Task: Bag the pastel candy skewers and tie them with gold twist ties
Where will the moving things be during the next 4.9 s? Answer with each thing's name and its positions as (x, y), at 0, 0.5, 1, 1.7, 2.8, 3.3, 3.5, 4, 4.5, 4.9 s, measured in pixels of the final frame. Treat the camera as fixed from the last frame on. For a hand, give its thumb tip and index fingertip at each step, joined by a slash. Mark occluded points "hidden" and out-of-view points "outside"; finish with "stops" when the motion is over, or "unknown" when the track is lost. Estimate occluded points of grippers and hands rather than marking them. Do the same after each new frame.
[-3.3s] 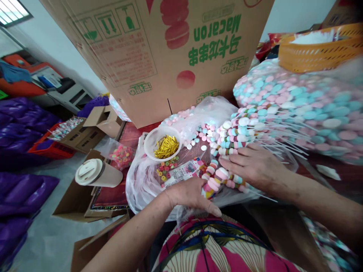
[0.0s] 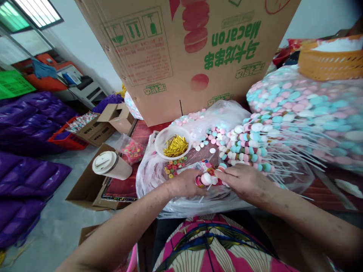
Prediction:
pastel candy skewer: (205, 180) (205, 177) (202, 177) (199, 189) (199, 192) (201, 188) (201, 183) (199, 186) (201, 186) (198, 180)
printed clear candy bag: (199, 181) (194, 176) (196, 177) (192, 195) (193, 193) (196, 190) (197, 183) (194, 188) (198, 186) (196, 180)
left hand: (209, 196)/(207, 185) (201, 180)/(184, 173) (204, 189)/(185, 175) (217, 208)/(211, 195) (194, 220)/(196, 202) (208, 208)/(205, 197) (197, 189)/(195, 182) (203, 213)/(201, 199) (207, 202)/(203, 191) (214, 190)/(208, 186)
right hand: (229, 177)/(216, 175) (233, 180)/(223, 181) (232, 180)/(226, 184) (220, 181)/(213, 184) (231, 180)/(218, 180) (221, 181)/(212, 181) (231, 184)/(219, 186) (226, 179)/(216, 179) (227, 184)/(214, 181) (218, 177)/(214, 181)

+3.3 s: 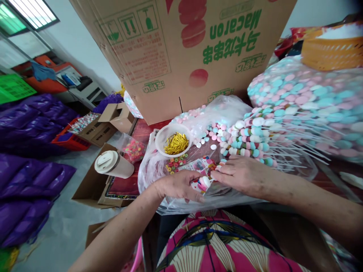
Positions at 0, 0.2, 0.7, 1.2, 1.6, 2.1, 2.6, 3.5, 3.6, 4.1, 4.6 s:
pastel candy skewer: (201, 184) (202, 179) (200, 182) (202, 182) (199, 176) (183, 178) (180, 170) (177, 188) (176, 190) (173, 178) (173, 189)
printed clear candy bag: (197, 186) (198, 179) (195, 184) (198, 182) (197, 177) (182, 180) (179, 173) (176, 191) (175, 192) (173, 181) (173, 193)
left hand: (209, 203)/(206, 193) (198, 185)/(196, 178) (204, 208)/(202, 195) (208, 197)/(204, 186) (215, 186)/(209, 182) (187, 175)/(186, 182) (183, 164)/(184, 173) (185, 174)/(186, 181) (185, 178)/(185, 185) (176, 177)/(180, 178) (176, 177)/(177, 179)
right hand: (222, 177)/(213, 177) (232, 179)/(220, 181) (226, 174)/(216, 174) (227, 179)/(214, 176) (218, 172)/(214, 177) (204, 161)/(206, 168) (193, 159)/(192, 153) (187, 171)/(182, 172) (186, 173)/(189, 175) (200, 171)/(205, 181) (205, 175)/(206, 178)

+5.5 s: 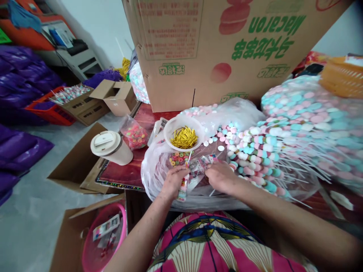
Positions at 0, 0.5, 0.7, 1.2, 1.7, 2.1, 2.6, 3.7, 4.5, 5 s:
pastel candy skewer: (184, 185) (186, 185) (193, 184) (188, 180) (184, 186) (194, 183) (197, 181) (211, 188) (299, 183) hidden
printed clear candy bag: (183, 188) (186, 188) (192, 187) (188, 183) (183, 189) (194, 186) (195, 184) (209, 197) (298, 180) hidden
gold twist tie: hidden (216, 163) (215, 161) (206, 171) (207, 168) (198, 162) (202, 164) (216, 169) hidden hidden
printed clear candy bag: hidden hidden hidden hidden hidden hidden hidden hidden (208, 163) (218, 163)
left hand: (191, 170)/(189, 171) (194, 168)/(192, 169) (204, 169)/(200, 170) (193, 165)/(192, 166) (193, 170)/(191, 173) (203, 169)/(202, 174) (202, 165)/(199, 174) (214, 161)/(226, 168) (257, 194)/(250, 192) (216, 154)/(214, 157)
right hand: (211, 174)/(210, 179) (219, 156)/(222, 160) (214, 159)/(218, 163) (214, 173)/(210, 176) (208, 174)/(210, 179) (204, 169)/(194, 163) (206, 167)/(203, 156) (215, 170)/(222, 183) (291, 197)/(282, 191) (319, 201)/(314, 195)

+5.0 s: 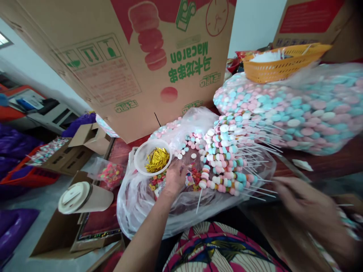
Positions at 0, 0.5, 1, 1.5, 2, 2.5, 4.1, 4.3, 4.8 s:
printed clear candy bag: (184, 178) (177, 178) (180, 181) (173, 184) (172, 185) (177, 187) (176, 184) (177, 188) (183, 194)
pastel candy skewer: hidden hidden hidden (204, 167) (192, 180) (196, 174) (197, 171) (197, 177) (193, 182)
left hand: (186, 168)/(186, 171) (187, 189)/(184, 193) (178, 189)/(179, 198) (169, 193)/(175, 196) (173, 193)/(179, 196) (174, 193)/(179, 200) (182, 194)/(181, 196) (181, 196)/(180, 195) (200, 201)/(197, 188)
right hand: (266, 184)/(263, 179) (186, 180)/(184, 175) (193, 176)/(198, 184) (212, 171)/(207, 172) (215, 172)/(211, 169) (216, 162)/(214, 160) (218, 162)/(218, 160) (218, 167)/(216, 165) (201, 165)/(205, 168)

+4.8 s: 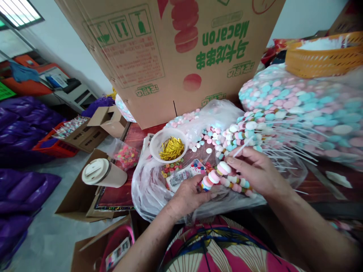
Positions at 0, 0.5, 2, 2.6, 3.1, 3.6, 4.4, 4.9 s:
printed clear candy bag: (203, 186) (203, 184) (188, 172) (186, 175) (180, 177) (184, 179) (179, 177) (179, 177)
pastel candy skewer: (216, 175) (215, 174) (198, 186) (198, 186) (201, 181) (212, 157) (198, 161) (194, 167)
left hand: (217, 196)/(214, 183) (220, 192)/(205, 163) (182, 179)/(182, 180) (184, 187)/(181, 179) (168, 191)/(173, 188) (171, 189)/(177, 186) (168, 185)/(174, 189) (167, 183)/(173, 188)
right hand: (226, 159)/(229, 164) (224, 159)/(227, 164) (198, 170)/(198, 170) (194, 174)/(195, 179) (200, 159)/(201, 154) (241, 128)/(253, 122) (234, 144)/(243, 140) (231, 157)/(237, 150)

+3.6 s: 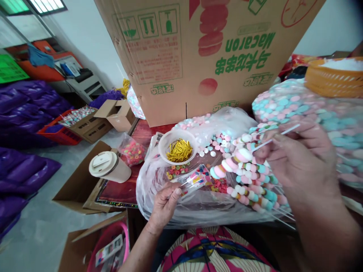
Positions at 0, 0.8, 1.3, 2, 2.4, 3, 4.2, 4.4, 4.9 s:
printed clear candy bag: (193, 182) (188, 179) (187, 179) (195, 185) (205, 196) (204, 189) (205, 201) (208, 217) (200, 197)
pastel candy skewer: (231, 164) (218, 166) (212, 172) (208, 176) (210, 186) (207, 183) (211, 192) (213, 203) (211, 192)
left hand: (179, 191)/(184, 188) (176, 186)/(181, 191) (176, 185)/(180, 190) (202, 207)/(199, 179) (223, 212)/(221, 204) (224, 196)/(208, 173) (224, 221)/(217, 200) (217, 249)/(229, 225) (215, 217)/(214, 199)
right hand: (270, 137)/(285, 133) (263, 153)/(276, 151) (257, 167)/(268, 161) (235, 150)/(243, 152) (222, 153)/(229, 156) (216, 157)/(225, 160) (225, 157)/(231, 161) (230, 157)/(233, 160) (239, 164)/(243, 167)

